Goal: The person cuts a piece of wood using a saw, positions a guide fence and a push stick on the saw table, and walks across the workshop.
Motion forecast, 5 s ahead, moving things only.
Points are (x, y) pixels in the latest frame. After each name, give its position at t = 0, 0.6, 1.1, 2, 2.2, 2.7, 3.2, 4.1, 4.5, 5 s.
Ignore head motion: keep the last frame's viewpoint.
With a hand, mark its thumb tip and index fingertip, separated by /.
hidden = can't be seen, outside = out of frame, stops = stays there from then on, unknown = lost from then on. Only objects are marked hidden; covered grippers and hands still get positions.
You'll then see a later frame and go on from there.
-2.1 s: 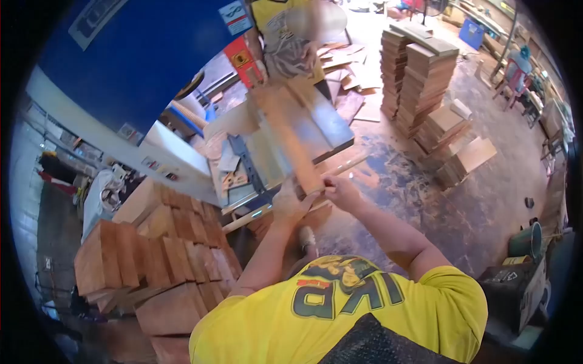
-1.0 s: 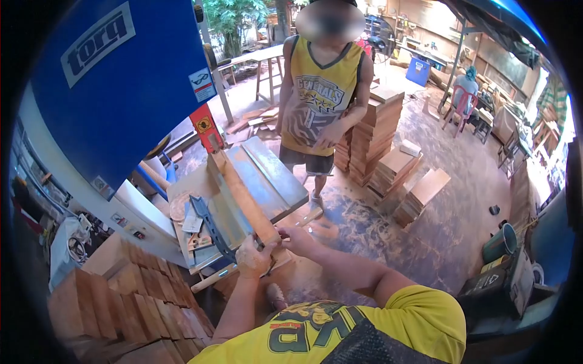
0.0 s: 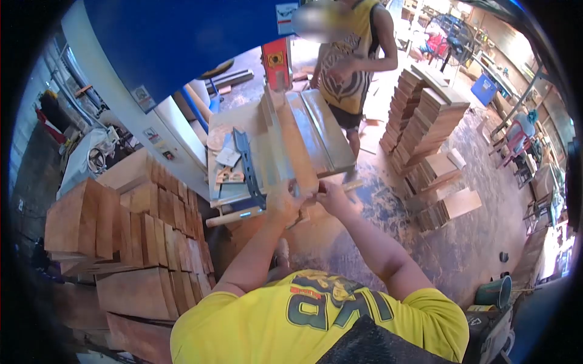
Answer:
long black push stick: (248, 167) (248, 167) (248, 167) (248, 167) (248, 167) (248, 167) (249, 164) (327, 257) (336, 242) (334, 242)
left hand: (311, 197)/(296, 182) (311, 192)/(294, 176) (309, 189)/(291, 181) (306, 183)/(289, 177) (306, 182)/(288, 176) (305, 179)/(286, 176) (306, 178)/(281, 160) (309, 178)/(290, 156) stops
right hand: (316, 195)/(313, 185) (315, 192)/(312, 182) (315, 189)/(312, 181) (312, 183)/(309, 175) (311, 183)/(308, 175) (303, 221)/(310, 219) (252, 205)/(253, 192) (355, 297)/(352, 280) (350, 281)/(351, 266) (345, 281)/(346, 265)

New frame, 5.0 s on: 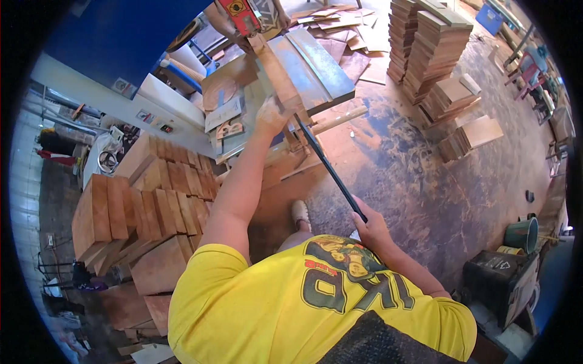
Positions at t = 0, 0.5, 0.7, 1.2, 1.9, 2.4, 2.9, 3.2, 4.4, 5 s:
wooden plank: (278, 76) (275, 73) (275, 72) (273, 70) (271, 68) (270, 66) (268, 64) (267, 61) (264, 58) (262, 55)
long black push stick: (332, 170) (329, 168) (327, 167) (325, 166) (319, 157) (316, 154) (313, 149) (314, 146) (306, 134) (303, 130)
left hand: (298, 108)/(280, 94) (294, 106)/(280, 98) (294, 105)/(280, 97) (290, 106)/(281, 100) (287, 106)/(285, 105) (288, 105)/(284, 104) (288, 106)/(283, 104) (287, 106)/(285, 110) (287, 105)/(284, 101) (287, 105)/(281, 100)
right hand: (355, 215)/(355, 197) (351, 209)/(350, 194) (349, 208)/(349, 193) (346, 203)/(346, 189) (343, 196)/(343, 182) (341, 192)/(340, 177) (339, 188)/(337, 173) (337, 186)/(337, 171) (330, 171)/(330, 159) (326, 165)/(326, 152)

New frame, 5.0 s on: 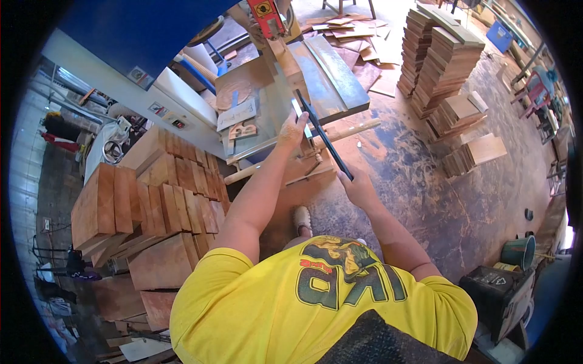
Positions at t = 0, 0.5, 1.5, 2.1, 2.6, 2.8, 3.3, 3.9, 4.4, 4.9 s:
wooden plank: (286, 60) (285, 58) (285, 55) (283, 52) (282, 51) (281, 49) (281, 48) (278, 44) (276, 43) (270, 32)
long black push stick: (325, 138) (324, 134) (320, 129) (319, 125) (318, 122) (317, 122) (315, 119) (312, 116) (310, 115) (309, 124)
left hand: (306, 112)/(299, 106) (307, 112)/(298, 109) (306, 112)/(296, 108) (305, 112)/(297, 107) (305, 113)/(298, 108) (305, 112)/(297, 107) (306, 112)/(299, 109) (306, 111)/(297, 108) (306, 113)/(298, 110) (281, 131)/(284, 130)
right hand: (340, 173)/(341, 161) (337, 168)/(337, 156) (332, 156)/(330, 147) (329, 150)/(328, 142) (328, 146)/(327, 141) (327, 145)/(326, 140) (325, 141)/(323, 136) (321, 137)/(319, 130) (317, 132)/(316, 131) (327, 158)/(330, 159)

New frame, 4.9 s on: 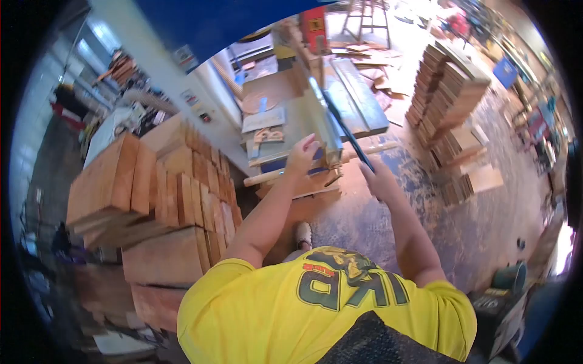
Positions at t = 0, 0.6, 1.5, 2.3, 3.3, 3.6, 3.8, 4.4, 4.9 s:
long black push stick: (349, 135) (300, 176) (324, 200) (378, 274) (395, 306) (413, 313) (404, 305) (392, 305) (386, 303)
left hand: (316, 139)/(316, 139) (221, 119)/(209, 121) (266, 198)/(249, 186) (186, 300)/(173, 284) (219, 307)/(201, 294) (215, 301)/(197, 289) (215, 302)/(197, 289) unknown
right hand: (362, 166)/(362, 169) (330, 214)/(329, 199) (354, 237)/(351, 220) (378, 287)/(383, 281) (393, 321)/(395, 313) (406, 326)/(406, 324) (400, 317)/(402, 314) (392, 317)/(395, 314) (388, 316)/(390, 313)

